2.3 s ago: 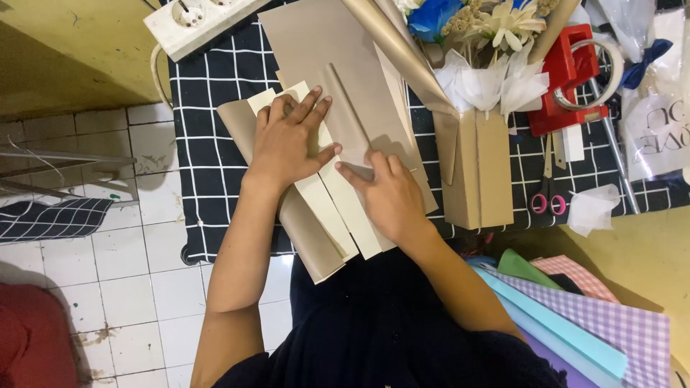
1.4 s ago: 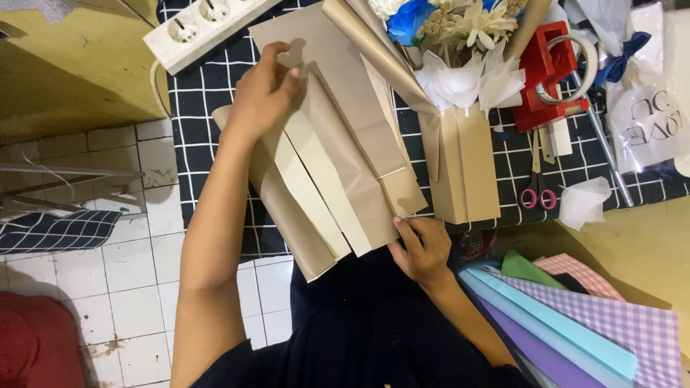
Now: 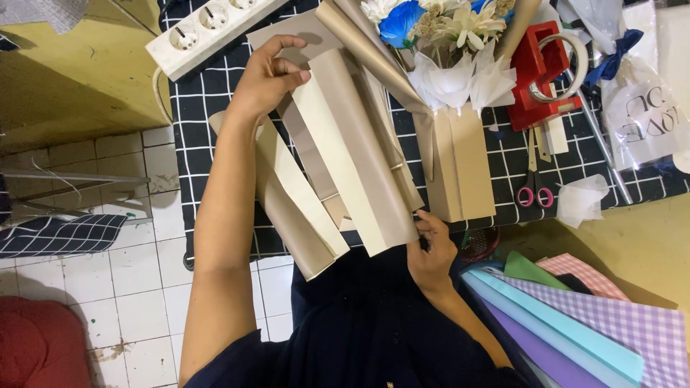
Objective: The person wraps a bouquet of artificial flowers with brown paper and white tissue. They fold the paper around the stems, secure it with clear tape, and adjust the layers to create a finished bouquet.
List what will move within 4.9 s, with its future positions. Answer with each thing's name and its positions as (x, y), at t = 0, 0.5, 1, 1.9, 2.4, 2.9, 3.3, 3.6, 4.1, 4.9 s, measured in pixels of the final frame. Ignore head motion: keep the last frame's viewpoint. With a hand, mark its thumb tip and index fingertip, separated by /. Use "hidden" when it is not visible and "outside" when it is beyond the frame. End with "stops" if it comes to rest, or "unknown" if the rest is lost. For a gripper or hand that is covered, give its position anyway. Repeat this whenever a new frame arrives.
bouquet of blue and white flowers in brown paper: (453, 92) (453, 92) (453, 92) (453, 92) (453, 92) (453, 92) (443, 85) (412, 104) (382, 127) (379, 136)
folded brown and cream wrapping paper: (289, 194) (289, 194) (282, 187) (325, 164) (323, 163) (329, 163) (330, 160) (320, 156) (308, 156) (304, 142)
folded brown and cream wrapping paper: (354, 153) (356, 157) (359, 174) (604, 82) stops
left hand: (308, 76)/(304, 48) (194, 126)/(180, 116) (292, 212)/(254, 179) (333, 192)/(308, 163) (329, 194)/(310, 169) (340, 192)/(319, 169) (340, 186)/(321, 164) (332, 185)/(323, 170) (346, 186)/(344, 183) (350, 175)/(354, 176)
right hand: (411, 226)/(422, 212) (400, 227)/(396, 215) (424, 235)/(400, 226) (590, 183)/(606, 154) (593, 179)/(624, 171) (451, 189)/(480, 142) (451, 182)/(457, 148) (419, 215)/(423, 171) (384, 229)/(405, 176) (381, 239)/(400, 183)

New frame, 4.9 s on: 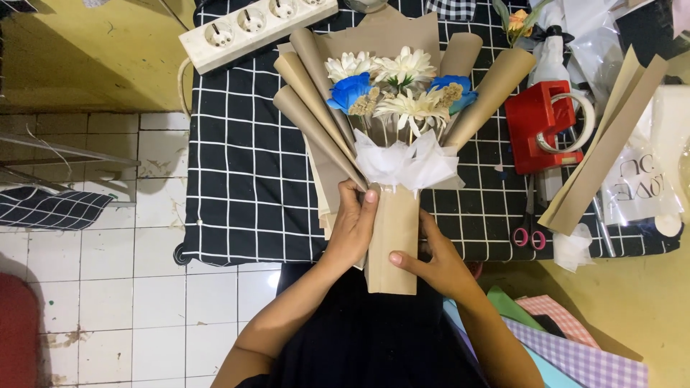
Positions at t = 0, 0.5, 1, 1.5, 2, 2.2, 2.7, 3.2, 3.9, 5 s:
bouquet of blue and white flowers in brown paper: (399, 157) (399, 160) (401, 163) (398, 160) (410, 130) (413, 135) (439, 83) (447, 84) (417, 121) (388, 172)
folded brown and cream wrapping paper: (332, 153) (328, 154) (323, 155) (317, 149) (311, 115) (313, 111) (449, 138) (448, 125) (342, 93) (316, 154)
left hand: (369, 190)/(370, 191) (368, 190)/(365, 189) (375, 194)/(364, 190) (369, 196)/(362, 185) (381, 166)/(360, 153) (383, 171)/(351, 158) (402, 139)/(377, 153) (396, 150)/(364, 149) (367, 154)/(331, 136) (361, 205)/(353, 201)
right hand: (388, 256)/(409, 205) (385, 261)/(404, 208) (385, 263)/(404, 208) (378, 259)/(399, 204) (382, 232)/(396, 178) (375, 234)/(391, 169) (512, 224)/(589, 203) (527, 164)/(529, 186) (568, 176)/(579, 154) (382, 264)/(408, 213)

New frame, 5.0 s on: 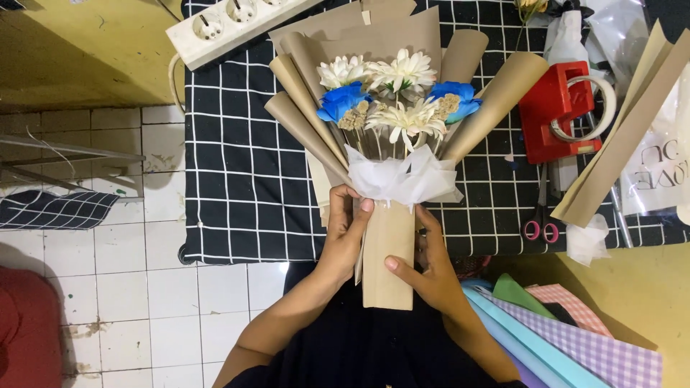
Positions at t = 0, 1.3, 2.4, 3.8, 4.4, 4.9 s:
bouquet of blue and white flowers in brown paper: (395, 167) (402, 160) (378, 149) (388, 150) stops
folded brown and cream wrapping paper: (318, 149) (309, 136) (296, 143) (303, 138) stops
left hand: (367, 201)/(359, 197) (372, 198)/(338, 178) (360, 192)/(335, 187) stops
right hand: (390, 261)/(416, 207) (395, 252)/(418, 201) (581, 157)/(605, 155) (589, 144)/(598, 132) (616, 112)/(611, 128) (593, 135)/(607, 173)

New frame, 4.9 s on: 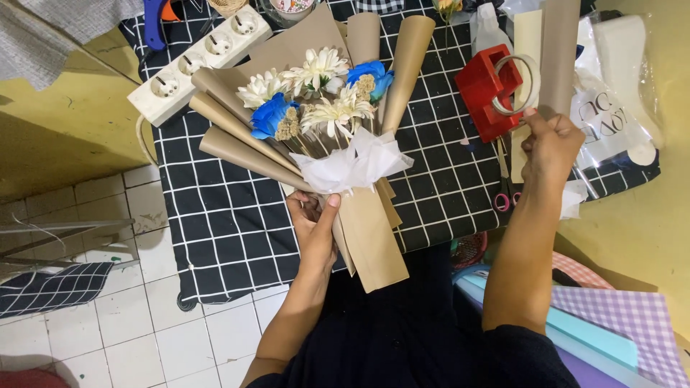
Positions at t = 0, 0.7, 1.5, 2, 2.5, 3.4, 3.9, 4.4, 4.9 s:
folded brown and cream wrapping paper: (264, 165) (266, 164) (272, 156) (273, 154) (276, 147) (274, 152) stops
left hand: (332, 198)/(309, 202) (333, 198)/(310, 201) (333, 188)/(319, 192) (332, 184)/(316, 187) (335, 183)/(318, 183) (342, 189)/(315, 190) stops
right hand: (527, 107)/(547, 137) (518, 131)/(522, 136) (520, 127)/(525, 126) (361, 243)/(352, 217) (342, 245)/(341, 210) (344, 191)/(314, 138) (336, 185)/(315, 126) (345, 184)/(342, 125) (357, 185)/(352, 133)

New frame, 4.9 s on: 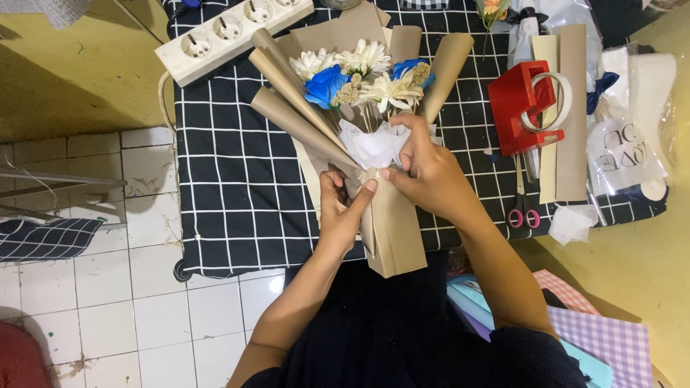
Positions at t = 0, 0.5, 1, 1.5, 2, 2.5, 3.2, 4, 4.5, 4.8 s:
bouquet of blue and white flowers in brown paper: (377, 138) (383, 139) (381, 142) (378, 142) (380, 139) (381, 143) (377, 145) (378, 147) (381, 152) (390, 154)
folded brown and cream wrapping paper: (308, 134) (307, 134) (302, 136) (286, 141) (286, 145) (282, 149) (277, 152) (275, 156) (278, 157) (285, 157)
left hand: (369, 181)/(341, 182) (369, 182)/(340, 183) (365, 184)/(336, 185) (365, 193)/(338, 190) (371, 193)/(341, 191) (373, 195)/(341, 193) (371, 198)/(338, 194) (366, 199)/(332, 196) (369, 202)/(332, 198) (377, 206)/(345, 198)
right hand: (388, 178)/(393, 125) (383, 178)/(361, 176) (428, 178)/(402, 170) (557, 172)/(585, 157) (552, 129)/(561, 125) (555, 130)/(563, 123) (564, 122)/(568, 118) (558, 125)/(553, 144) (552, 140)/(547, 152) (548, 147)/(547, 149)

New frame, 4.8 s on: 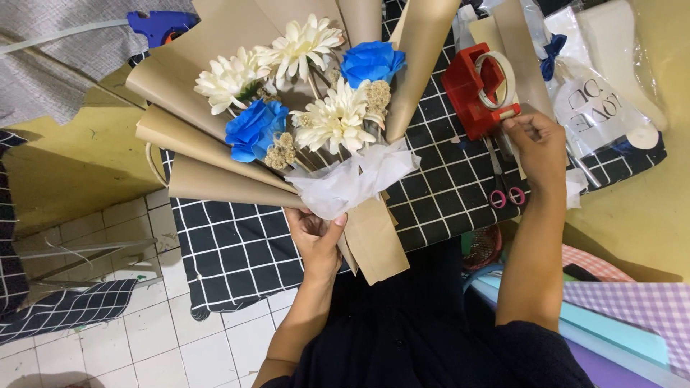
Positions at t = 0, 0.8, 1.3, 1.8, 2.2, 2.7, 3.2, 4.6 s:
bouquet of blue and white flowers in brown paper: (343, 164) (351, 162) (394, 98) (412, 175) (425, 223) (428, 229) (421, 225) (332, 121)
folded brown and cream wrapping paper: (246, 188) (242, 180) (373, 167) (394, 231) (391, 261) (395, 272) (395, 283) (229, 151)
left hand: (341, 214)/(312, 213) (343, 215)/(307, 194) (341, 194)/(293, 176) (329, 208)/(334, 219) (339, 236)/(334, 247) (341, 245)/(340, 261) (348, 253)/(347, 270) (282, 186)/(207, 140)
right hand: (505, 121)/(505, 123) (506, 125)/(509, 129) (574, 118)/(579, 110) (636, 108)/(597, 65) (386, 200)/(320, 176) (362, 221)/(302, 176) (366, 233)/(352, 189) unknown

